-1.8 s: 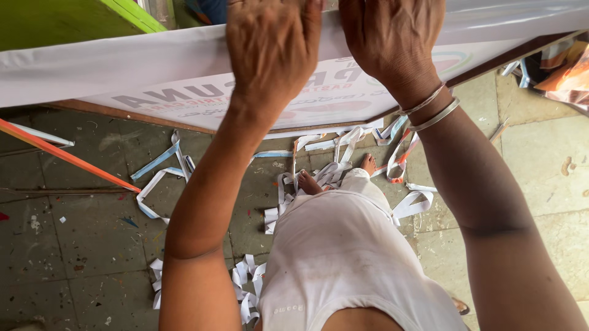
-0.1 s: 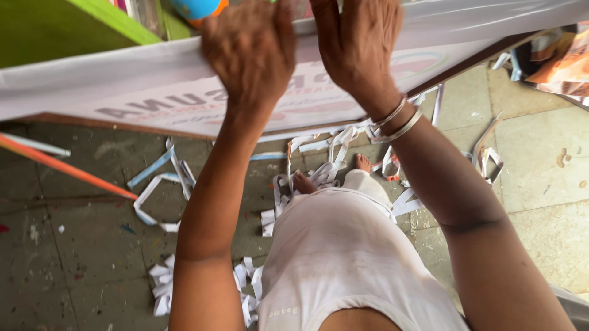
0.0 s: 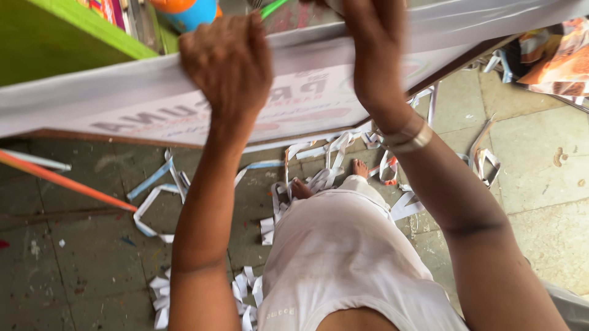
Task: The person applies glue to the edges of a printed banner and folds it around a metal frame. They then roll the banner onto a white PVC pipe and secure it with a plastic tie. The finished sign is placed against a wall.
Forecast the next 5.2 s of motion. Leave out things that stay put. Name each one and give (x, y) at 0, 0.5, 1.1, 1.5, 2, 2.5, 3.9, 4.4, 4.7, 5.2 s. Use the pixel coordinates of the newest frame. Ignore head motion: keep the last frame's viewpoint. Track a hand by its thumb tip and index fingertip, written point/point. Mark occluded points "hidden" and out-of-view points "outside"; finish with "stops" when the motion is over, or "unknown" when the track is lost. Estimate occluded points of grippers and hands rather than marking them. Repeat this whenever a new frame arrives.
printed white banner on metal frame: (290, 83) (330, 97) (278, 102) (285, 117) (300, 60) (357, 92) (296, 123) (305, 119) (311, 118) (316, 117)
small white glue bottle with nozzle: hidden (484, 156) (409, 115) (167, 97) hidden hidden (307, 121) (329, 113) (378, 103) (439, 93)
left hand: (243, 12)/(241, 20) (360, 80)/(322, 14) (249, 91)/(199, 58) (203, 168)/(166, 167) (192, 157)/(117, 171) (272, 92)/(270, 85) (272, 106)/(262, 120) (270, 106)/(260, 122) (269, 105)/(258, 122) (266, 103)/(254, 122)
right hand: (346, 6)/outside (472, 134)/(478, 144) (369, 92)/(402, 65) (166, 99)/(164, 77) unknown

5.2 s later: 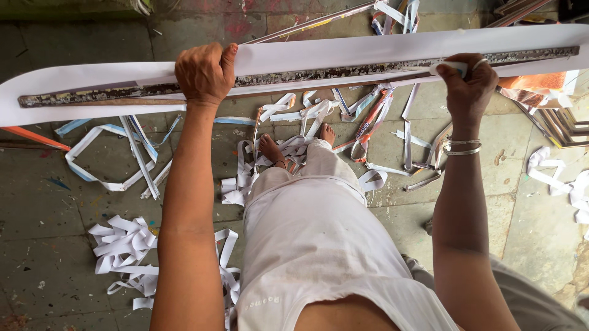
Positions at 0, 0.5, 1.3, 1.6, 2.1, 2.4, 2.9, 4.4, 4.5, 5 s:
printed white banner on metal frame: (299, 74) (304, 70) (306, 54) (325, 60) (323, 68) (338, 72) (334, 82) (326, 94) (325, 98) (325, 102)
small white glue bottle with nozzle: (449, 69) (421, 46) (355, 1) (349, 17) (340, 34) (340, 36) (341, 47) (349, 49) (348, 53) (346, 57)
left hand: (236, 42)/(216, 66) (279, 74)/(266, 54) (261, 53)/(259, 54) (262, 70)/(258, 75) (250, 31)/(237, 41) (264, 46)/(243, 51) (306, 57)/(286, 54) (306, 74)/(293, 80) (305, 76)/(292, 83) (305, 80)/(292, 85)
right hand: (441, 64)/(448, 63) (406, 49)/(417, 37) (351, 8)/(349, 13) (346, 26)/(354, 21) (338, 46)/(344, 34) (336, 50)/(347, 37) (337, 62)/(349, 48) (343, 60)/(360, 29) (343, 63)/(359, 32) (343, 65)/(353, 56)

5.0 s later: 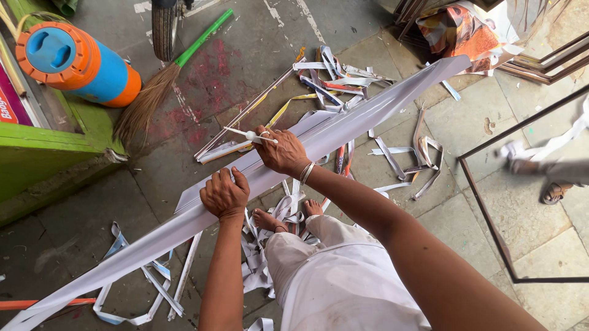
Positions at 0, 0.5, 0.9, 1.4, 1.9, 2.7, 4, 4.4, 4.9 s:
printed white banner on metal frame: (258, 177) (258, 178) (240, 182) (236, 181) (245, 173) (192, 193) (161, 227) (174, 216) (161, 218)
small white glue bottle with nozzle: (253, 137) (263, 125) (258, 119) (252, 119) (248, 121) (223, 124) (31, 279) (86, 244) (139, 211)
left hand: (234, 167)/(228, 175) (239, 165)/(231, 173) (188, 168)/(183, 180) (213, 164)/(200, 168) (224, 162)/(221, 172) (112, 243)/(95, 221) (34, 263)/(32, 264) (40, 256)/(37, 257) (71, 257)/(61, 251)
right hand: (254, 143)/(259, 133) (256, 135)/(261, 122) (247, 123)/(256, 111) (245, 124)/(253, 115) (247, 129)/(240, 123) (215, 133)/(224, 112) (34, 283)/(25, 277) (88, 249)/(82, 244) (137, 213)/(139, 206)

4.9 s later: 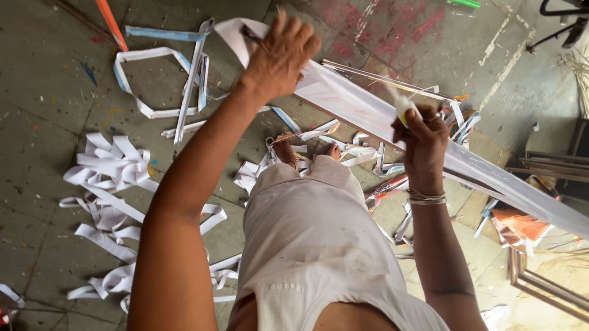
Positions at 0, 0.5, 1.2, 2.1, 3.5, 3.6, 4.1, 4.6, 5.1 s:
printed white banner on metal frame: (400, 129) (404, 132) (383, 119) (381, 123) (383, 130) (382, 130) (381, 130) (384, 139) (378, 139)
small white glue bottle with nozzle: (406, 109) (428, 75) (316, 46) (312, 60) (333, 52) (337, 45) (303, 26) (292, 36) (282, 44)
left hand: (291, 55)/(298, 43) (296, 66)/(290, 71) (296, 85)/(292, 77) (295, 40)/(273, 43) (304, 49)/(297, 50) (304, 49)/(296, 45) (258, 41)/(241, 17) (228, 50)/(225, 52) (198, 37)/(196, 42)
right hand: (409, 111)/(404, 104) (425, 92)/(417, 69) (313, 55)/(324, 39) (304, 67)/(318, 53) (322, 59)/(331, 57) (324, 49)/(330, 45) (295, 28)/(301, 20) (286, 39)/(293, 32) (277, 50)/(285, 41)

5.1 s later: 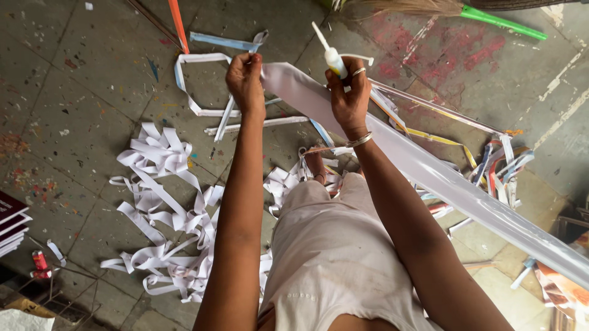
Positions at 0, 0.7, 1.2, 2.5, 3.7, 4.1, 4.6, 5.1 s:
printed white banner on metal frame: (419, 165) (419, 158) (428, 162) (430, 163) (474, 180) (514, 211) (513, 215) (519, 216)
small white glue bottle with nozzle: (336, 63) (335, 57) (335, 65) (328, 74) (492, 186) (567, 250) outside outside
left hand: (259, 48)/(256, 53) (286, 62)/(279, 59) (292, 68)/(285, 68) (290, 77)/(288, 59) (382, 134)/(381, 79) (505, 206)/(539, 191) (554, 234)/(561, 233) (559, 236)/(565, 232)
right hand: (330, 68)/(339, 59) (328, 63)/(338, 54) (333, 68)/(339, 60) (326, 78)/(328, 66) (487, 182)/(503, 181) (566, 256)/(573, 243) outside outside

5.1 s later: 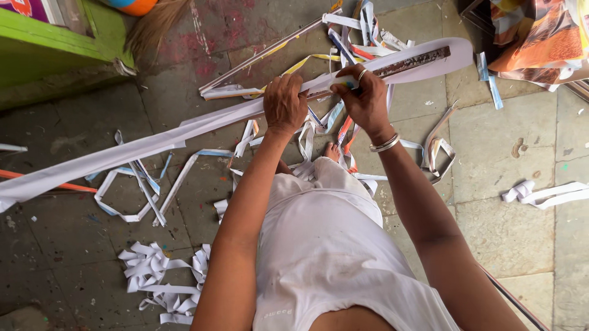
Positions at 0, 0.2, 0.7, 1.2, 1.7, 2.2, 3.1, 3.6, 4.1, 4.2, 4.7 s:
printed white banner on metal frame: (248, 112) (247, 111) (253, 112) (256, 113) (256, 113) (247, 107) (237, 105) (225, 116) (230, 114) (232, 116) (238, 113)
small white glue bottle with nozzle: (345, 84) (355, 81) (436, 66) (478, 70) (494, 81) outside (402, 33) (389, 32) (402, 12) (404, 13) (397, 11)
left hand: (306, 89)/(300, 84) (307, 87)/(299, 84) (307, 87)/(298, 89) (334, 89)/(333, 78) (347, 91)/(343, 78) (343, 78)/(342, 82) (349, 76)/(333, 81) (359, 49)/(340, 56) (370, 50)/(350, 58) (372, 51)/(351, 59) (321, 58)/(296, 64)
right hand: (332, 83)/(340, 72) (341, 80)/(349, 69) (417, 64)/(429, 57) (462, 64)/(475, 61) (484, 64)/(495, 69) outside (383, 35)/(400, 23) (383, 40)/(395, 30) (392, 8)/(409, 7) (396, 5)/(415, 1) (389, 7)/(404, 6)

